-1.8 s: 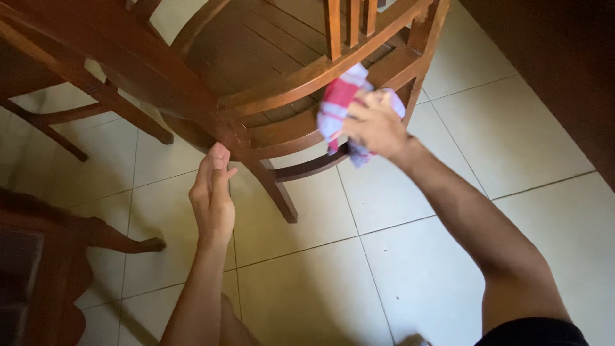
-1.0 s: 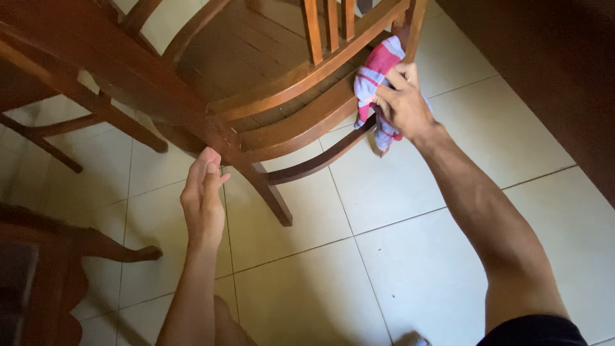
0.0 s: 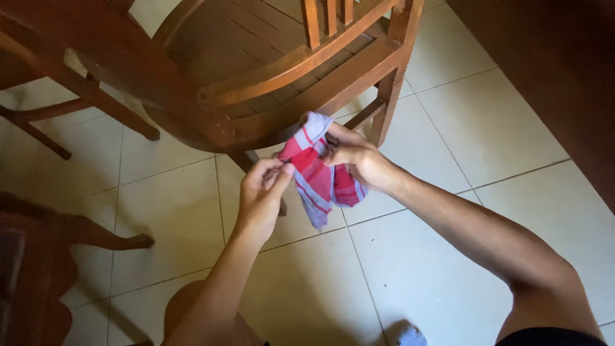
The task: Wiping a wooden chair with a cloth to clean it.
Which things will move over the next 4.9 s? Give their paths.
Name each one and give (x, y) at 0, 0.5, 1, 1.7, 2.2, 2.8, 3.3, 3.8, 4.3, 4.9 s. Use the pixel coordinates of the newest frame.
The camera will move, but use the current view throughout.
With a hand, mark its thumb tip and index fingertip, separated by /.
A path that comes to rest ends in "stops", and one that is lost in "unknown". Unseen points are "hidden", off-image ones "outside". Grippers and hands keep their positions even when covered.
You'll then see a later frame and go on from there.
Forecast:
red and white checked cloth: (319, 170) (301, 178) (286, 198) (274, 202) (272, 160) (281, 194) (259, 185) (263, 190) (270, 170) (309, 168)
left hand: (294, 166)/(288, 163) (288, 179)/(285, 162) (263, 178)/(267, 172) (254, 211)/(243, 177) (217, 200)/(218, 183) (244, 214)/(224, 218) (179, 172)/(181, 181) (207, 204)/(213, 202) (201, 177)/(207, 168) (247, 207)/(265, 202)
right hand: (327, 168)/(311, 121) (310, 145)/(296, 130) (309, 166)/(307, 134) (323, 168)/(298, 194) (324, 173)/(314, 140) (337, 153)/(330, 152) (327, 143)/(323, 134) (353, 148)/(338, 147) (320, 155)/(328, 107) (354, 128)/(336, 125)

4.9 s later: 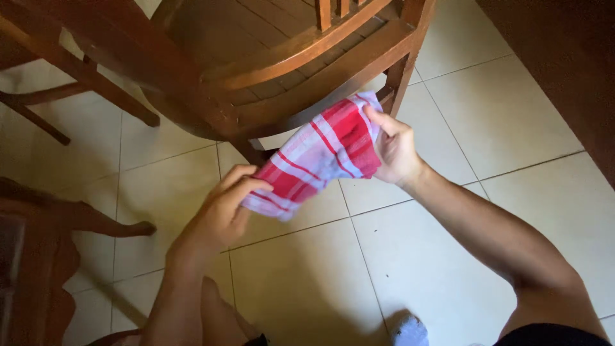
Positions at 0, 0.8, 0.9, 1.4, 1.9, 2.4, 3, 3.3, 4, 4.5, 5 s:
red and white checked cloth: (315, 156) (331, 165) (340, 171) (381, 107) (382, 98) (365, 116) (347, 125) (333, 134) (302, 145) (292, 151) (294, 147)
left hand: (249, 195)/(267, 190) (343, 225)/(329, 172) (338, 235)/(335, 190) (235, 153)/(207, 143) (232, 146)/(192, 118) (235, 145)/(199, 117) (232, 144)/(197, 116) (230, 145)/(194, 115) (236, 150)/(198, 112) (234, 154)/(203, 109) (236, 153)/(205, 110)
right hand: (364, 114)/(345, 110) (304, 174)/(309, 155) (314, 173)/(328, 145) (377, 125)/(375, 102) (378, 116)/(376, 87) (369, 137)/(360, 108) (348, 146)/(339, 116) (343, 150)/(339, 132) (296, 166)/(288, 135) (289, 165)/(283, 155) (274, 157)/(280, 154)

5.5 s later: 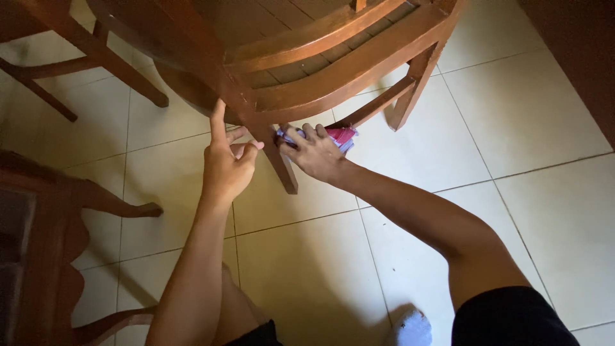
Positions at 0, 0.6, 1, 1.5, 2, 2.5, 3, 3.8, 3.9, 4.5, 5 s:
red and white checked cloth: (327, 139) (335, 137) (360, 134) (338, 140) (325, 139) (327, 138) (341, 134) (358, 137) (363, 134) (387, 114) (399, 106)
left hand: (252, 147)/(220, 101) (250, 146)/(218, 102) (250, 147)/(218, 102) (250, 145)/(218, 101) (249, 146)/(215, 103) (247, 150)/(214, 104) (249, 151)/(213, 104) (244, 150)/(210, 115) (244, 150)/(213, 115) (245, 147)/(217, 117) (245, 148)/(218, 117)
right hand: (287, 151)/(287, 146) (299, 149)/(295, 146) (325, 143)/(326, 142) (294, 146)/(295, 141) (289, 149)/(288, 147) (284, 151)/(285, 143) (317, 146)/(320, 144) (326, 149)/(328, 145) (328, 145)/(329, 141) (364, 126)/(363, 121) (379, 114)/(375, 107)

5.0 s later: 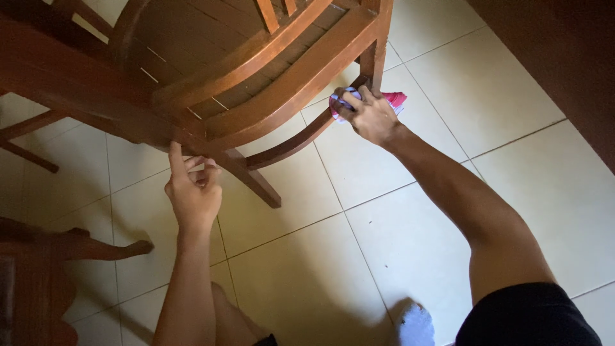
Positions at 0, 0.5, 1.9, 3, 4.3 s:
red and white checked cloth: (361, 102) (362, 124) (351, 138) (385, 122) (380, 130)
left hand: (208, 168)/(175, 141) (213, 167)/(179, 144) (220, 165)/(182, 142) (202, 142)/(161, 128) (171, 141)/(116, 135)
right hand: (343, 112)/(339, 106) (362, 105)/(371, 94) (345, 106)/(349, 108) (374, 100)/(371, 92) (370, 99)/(381, 91)

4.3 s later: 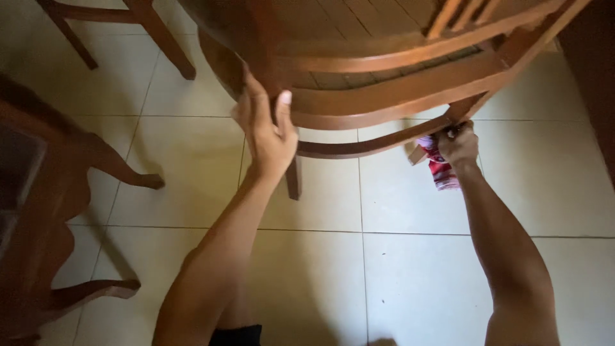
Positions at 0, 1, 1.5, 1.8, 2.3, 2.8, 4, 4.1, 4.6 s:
red and white checked cloth: (437, 161) (397, 202) (392, 210) (390, 215) (413, 191) (362, 180) (484, 54) (477, 55) (475, 46)
left hand: (287, 93)/(251, 66) (190, 81)/(152, 58) (183, 101)/(184, 109) (185, 101)/(179, 92) (363, 179)/(356, 128) (351, 67)/(343, 76) (346, 151)/(340, 106) (345, 152)/(338, 107) (338, 129)/(308, 89)
right hand: (442, 129)/(454, 126) (388, 183)/(401, 181) (380, 190)/(390, 190) (380, 192)/(387, 195) (414, 178)/(399, 149) (435, 165)/(382, 137) (439, 83)/outside (439, 85)/(483, 0) (425, 67)/outside

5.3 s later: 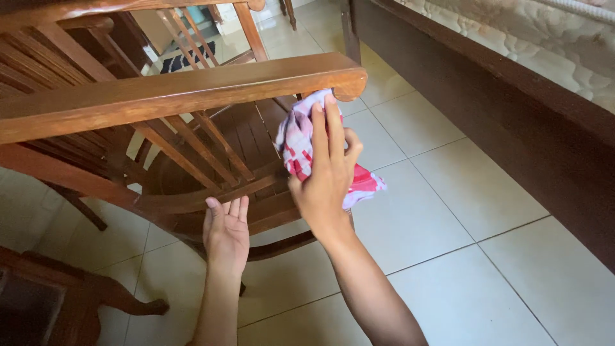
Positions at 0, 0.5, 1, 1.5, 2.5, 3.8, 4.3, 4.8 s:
red and white checked cloth: (315, 149) (321, 168) (314, 148) (320, 193) (319, 177) (316, 206) (326, 188) (323, 191)
left hand: (207, 203)/(216, 184) (207, 202)/(219, 185) (207, 200)/(224, 188) (206, 197)/(222, 183) (206, 201)/(219, 178) (203, 195)/(219, 205) (209, 202)/(218, 196) (205, 197)/(223, 191)
right hand: (303, 160)/(314, 106) (307, 164)/(319, 135) (308, 148)/(311, 109) (311, 194)/(321, 164) (311, 186)/(330, 142) (302, 215)/(318, 180) (314, 201)/(328, 161) (313, 199)/(331, 160)

